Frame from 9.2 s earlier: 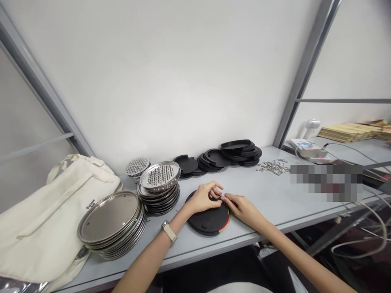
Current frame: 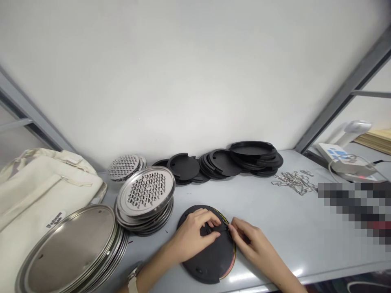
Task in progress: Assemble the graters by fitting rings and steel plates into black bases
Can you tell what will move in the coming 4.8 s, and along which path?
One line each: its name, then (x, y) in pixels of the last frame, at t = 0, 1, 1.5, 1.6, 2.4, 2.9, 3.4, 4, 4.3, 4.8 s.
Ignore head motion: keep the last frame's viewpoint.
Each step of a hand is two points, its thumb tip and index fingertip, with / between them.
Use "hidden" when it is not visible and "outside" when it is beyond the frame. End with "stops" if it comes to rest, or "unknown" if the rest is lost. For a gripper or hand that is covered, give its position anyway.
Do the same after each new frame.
small metal wire ring clip: (229, 227) (226, 225) (228, 222) (228, 221) (228, 223) (225, 213) (214, 197) stops
left hand: (218, 234)/(222, 228) (217, 235)/(222, 226) (219, 235)/(222, 225) (218, 234)/(222, 222) (218, 233)/(217, 228) (222, 223)/(218, 220) (214, 206)/(211, 203) (213, 207)/(210, 207) stops
right hand: (229, 226)/(239, 240) (229, 225)/(238, 242) (230, 223)/(234, 234) (230, 223)/(233, 233) (230, 224)/(237, 235) (228, 216)/(234, 223) (217, 198)/(223, 199) (217, 200)/(227, 201) stops

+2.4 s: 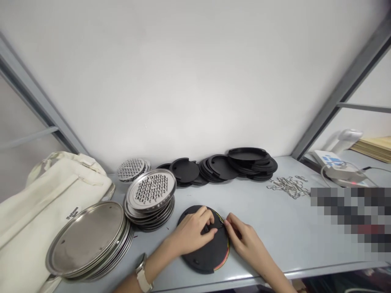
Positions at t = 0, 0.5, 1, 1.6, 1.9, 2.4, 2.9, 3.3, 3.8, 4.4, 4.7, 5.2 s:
small metal wire ring clip: (224, 221) (221, 213) (212, 198) (213, 200) stops
left hand: (214, 230)/(214, 226) (219, 221)/(215, 219) (211, 206)/(209, 204) (211, 208)/(208, 208) (211, 208)/(209, 208) (211, 207)/(209, 207) (212, 207)/(210, 202) (212, 207)/(211, 205) stops
right hand: (225, 222)/(231, 232) (224, 215)/(229, 222) (215, 199)/(220, 200) (215, 201)/(224, 202) (213, 200)/(224, 203) (213, 200)/(222, 203) (213, 200)/(222, 204) (215, 201)/(223, 204) (217, 203)/(227, 207) stops

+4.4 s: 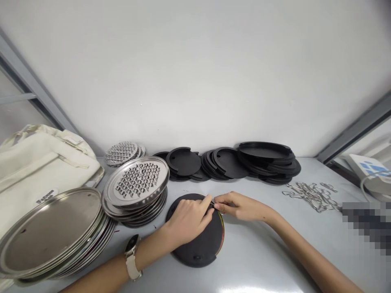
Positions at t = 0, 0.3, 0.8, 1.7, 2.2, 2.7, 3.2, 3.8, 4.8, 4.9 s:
right hand: (216, 206)/(230, 213) (216, 206)/(230, 212) (216, 207)/(230, 213) (219, 208)/(232, 214) (216, 207)/(229, 215) (216, 208)/(230, 213) (221, 211)/(230, 213) (222, 211)/(230, 213) (221, 208)/(230, 214) (219, 208)/(230, 214)

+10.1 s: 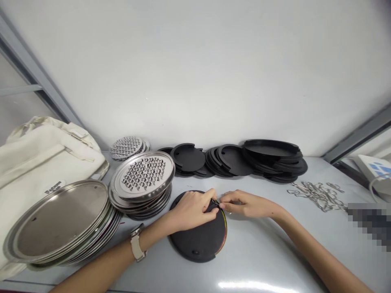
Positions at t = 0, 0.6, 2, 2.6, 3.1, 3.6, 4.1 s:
right hand: (222, 205)/(236, 212) (222, 206)/(235, 213) (223, 208)/(235, 220) (221, 206)/(233, 218) stops

